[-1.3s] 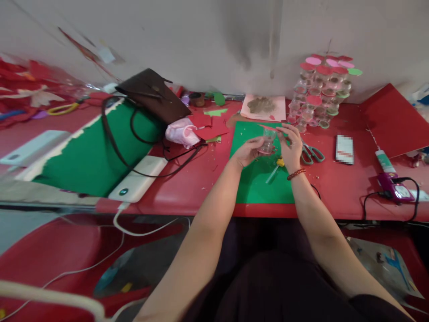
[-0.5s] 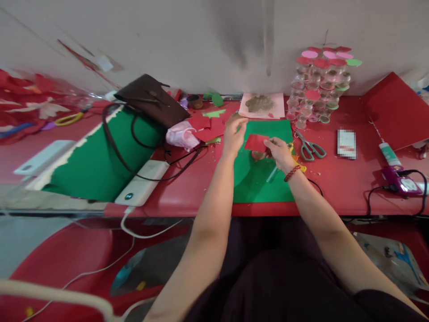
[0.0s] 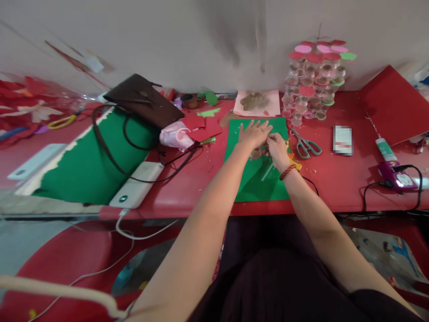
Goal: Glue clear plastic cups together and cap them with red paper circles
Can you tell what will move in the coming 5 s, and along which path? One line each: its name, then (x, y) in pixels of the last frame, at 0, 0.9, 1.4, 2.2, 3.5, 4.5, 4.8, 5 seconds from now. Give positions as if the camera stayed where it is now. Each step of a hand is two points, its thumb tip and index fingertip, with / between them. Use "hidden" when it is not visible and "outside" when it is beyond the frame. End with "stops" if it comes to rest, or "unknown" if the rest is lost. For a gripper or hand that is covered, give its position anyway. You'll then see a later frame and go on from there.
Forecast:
clear plastic cup assembly with red paper caps: (256, 151) (260, 151) (260, 151) (260, 151) (260, 151) (256, 140) (263, 139) (266, 137)
left hand: (270, 127)/(266, 121) (276, 128)/(272, 117) (274, 127)/(268, 117) (274, 125)/(270, 114) (242, 110)/(245, 105) (255, 135)/(260, 144) (251, 139)/(251, 147) (244, 133)/(243, 131)
right hand: (266, 138)/(267, 139) (284, 131)/(286, 130) (286, 129)/(287, 129) (285, 130)/(287, 129) (283, 130)/(285, 130) (266, 128)/(265, 133) (272, 128)/(272, 134) (273, 128)/(272, 133)

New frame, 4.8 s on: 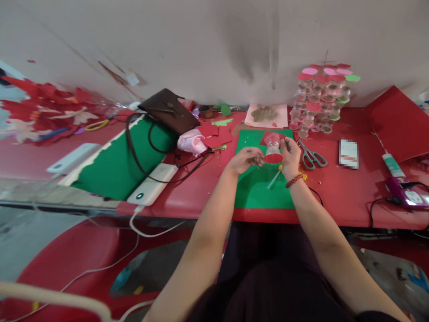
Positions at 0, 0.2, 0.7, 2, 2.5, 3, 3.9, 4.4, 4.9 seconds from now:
clear plastic cup assembly with red paper caps: (272, 148) (275, 147) (271, 144) (260, 146) (261, 143) (259, 142) (255, 146) (259, 141) (258, 145)
left hand: (260, 148)/(259, 156) (254, 142)/(253, 140) (261, 145)/(260, 146) (254, 147)/(252, 147) (256, 143)/(253, 146) stops
right hand: (280, 139)/(279, 144) (281, 139)/(280, 143) (274, 143)/(274, 147) (268, 148)/(271, 152) (268, 151)/(270, 153) (263, 150)/(267, 152) (263, 151)/(267, 155) (267, 149)/(270, 150) (264, 149)/(269, 153)

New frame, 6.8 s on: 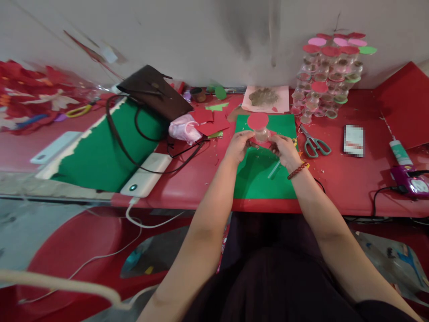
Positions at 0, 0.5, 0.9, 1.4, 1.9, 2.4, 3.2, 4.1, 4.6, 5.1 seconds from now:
clear plastic cup assembly with red paper caps: (259, 130) (259, 131) (260, 141) (267, 136) (269, 136) (260, 142) (254, 132) (249, 133) (262, 131) (268, 128)
left hand: (257, 132)/(255, 136) (257, 131)/(254, 134) (258, 128)/(254, 134) (258, 127)/(258, 121) (266, 137)/(262, 118) (260, 131)/(258, 133) (253, 131)/(251, 130) (253, 136)/(254, 133) (252, 124)/(251, 133) (250, 121)/(250, 132)
right hand: (266, 135)/(271, 141) (267, 133)/(274, 140) (269, 132)/(269, 132) (276, 133)/(269, 128) (278, 129)/(273, 124) (270, 135)/(265, 134) (266, 136)/(267, 139) (262, 130)/(263, 137) (266, 134)/(269, 138) (266, 134)/(272, 138)

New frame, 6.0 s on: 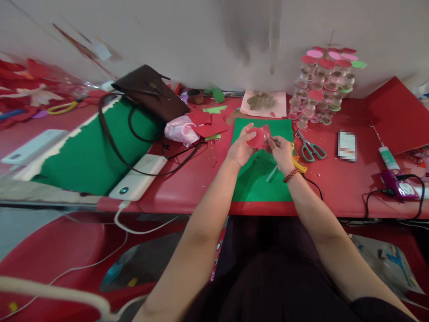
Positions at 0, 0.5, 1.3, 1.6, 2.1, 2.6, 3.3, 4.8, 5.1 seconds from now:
clear plastic cup assembly with red paper caps: (259, 138) (259, 138) (260, 142) (258, 138) (249, 132) (251, 132) (256, 127) (264, 138) (262, 138)
grey-handled scissors: (306, 146) (306, 146) (306, 146) (306, 146) (306, 146) (306, 146) (292, 132) (286, 139) (287, 139)
left hand: (255, 132)/(253, 124) (257, 136)/(253, 120) (257, 142)/(256, 121) (253, 137)/(252, 119) (242, 127)/(245, 124) (246, 132)/(246, 129) (250, 127)/(252, 125) (256, 137)/(255, 131) (256, 140)/(255, 134)
right hand: (267, 139)/(267, 141) (269, 137)/(268, 139) (270, 138)/(268, 138) (268, 140)/(266, 141) (300, 128)/(298, 122) (309, 154)/(311, 150) (287, 147)/(294, 134) (284, 151)/(284, 137) (284, 151)/(284, 138)

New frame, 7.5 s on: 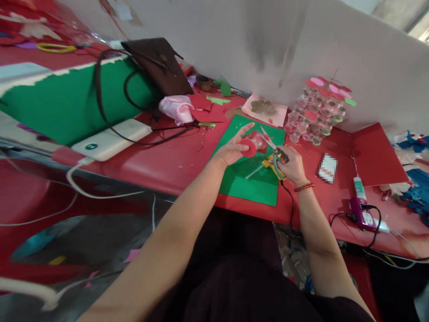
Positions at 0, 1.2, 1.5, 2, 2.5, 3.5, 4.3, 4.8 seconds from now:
left hand: (249, 148)/(253, 121) (246, 142)/(246, 116) (246, 142)/(246, 117) (245, 133)/(242, 118) (243, 131)/(246, 122) (245, 133)/(246, 122) (247, 141)/(248, 120) (251, 148)/(250, 121)

